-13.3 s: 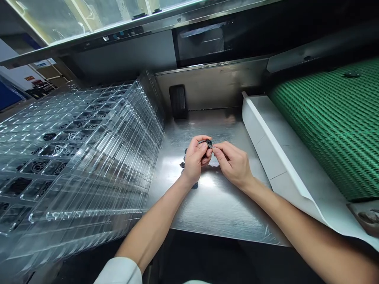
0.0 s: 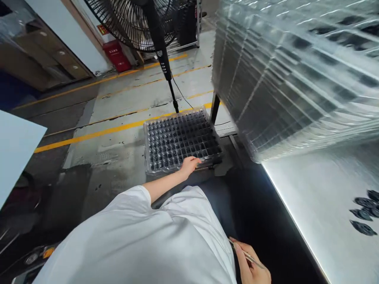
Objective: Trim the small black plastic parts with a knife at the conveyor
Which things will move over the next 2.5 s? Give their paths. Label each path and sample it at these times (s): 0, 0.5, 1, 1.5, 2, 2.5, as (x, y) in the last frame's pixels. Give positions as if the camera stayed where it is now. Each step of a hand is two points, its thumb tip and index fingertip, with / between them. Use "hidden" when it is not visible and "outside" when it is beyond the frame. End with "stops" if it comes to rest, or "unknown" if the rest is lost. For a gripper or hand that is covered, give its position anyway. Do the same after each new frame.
slim utility knife: (248, 256) (244, 246) (240, 237) (236, 228) (226, 225) hidden
left hand: (200, 160)/(200, 163) (169, 135)/(169, 137) (172, 137)/(175, 134) (173, 133)/(177, 131) (230, 188)/(233, 191) (250, 203)/(259, 213)

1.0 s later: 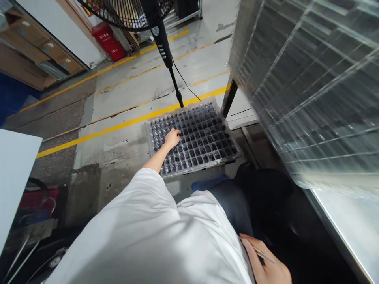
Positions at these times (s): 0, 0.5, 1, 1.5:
slim utility knife: (269, 265) (264, 254) (252, 251) hidden
left hand: (178, 137)/(181, 134) (179, 134)/(184, 131) (252, 202)/(256, 205) (293, 241)/(307, 258)

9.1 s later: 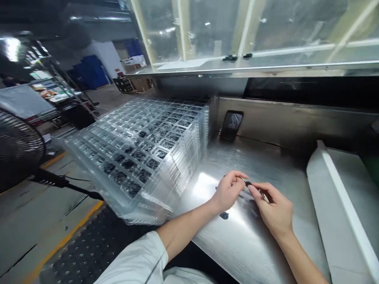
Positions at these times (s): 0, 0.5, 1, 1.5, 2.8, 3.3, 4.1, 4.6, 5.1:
slim utility knife: (262, 193) (264, 194) (266, 195) (262, 192) (254, 189) (256, 189) (265, 194) (268, 198) (251, 198)
small black plastic part: (247, 183) (253, 186) (250, 182) (247, 181) (248, 181) (249, 182) (252, 185) (241, 182) (238, 187)
left hand: (246, 184)/(250, 182) (256, 190)/(261, 180) (252, 182)/(259, 179) (249, 181)/(251, 179) (250, 181)/(253, 180) (251, 182)/(254, 181) (254, 186)/(258, 185) (245, 179)/(247, 182) (238, 174)/(241, 177)

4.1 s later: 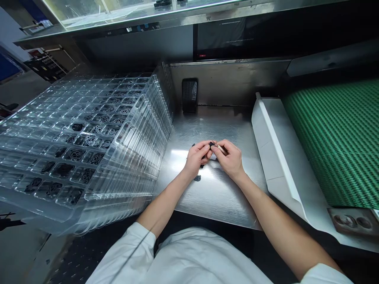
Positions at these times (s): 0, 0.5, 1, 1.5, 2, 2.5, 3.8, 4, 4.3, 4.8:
slim utility knife: (222, 149) (224, 152) (212, 157) (215, 156) (220, 154) (223, 151) (214, 150) stops
small black plastic part: (211, 145) (203, 147) (202, 151) (202, 151) (207, 151) (210, 146) (207, 144) stops
left hand: (212, 145)/(216, 144) (206, 142)/(208, 144) (200, 140)/(202, 142) (200, 141)/(202, 144) (208, 141)/(208, 149) (211, 145)/(209, 147) (208, 143)/(210, 142) stops
right hand: (213, 147)/(214, 151) (215, 148)/(215, 152) (206, 154)/(203, 148) (209, 153)/(205, 153) (212, 151)/(206, 146) (214, 148)/(213, 145) (213, 148)/(211, 153) stops

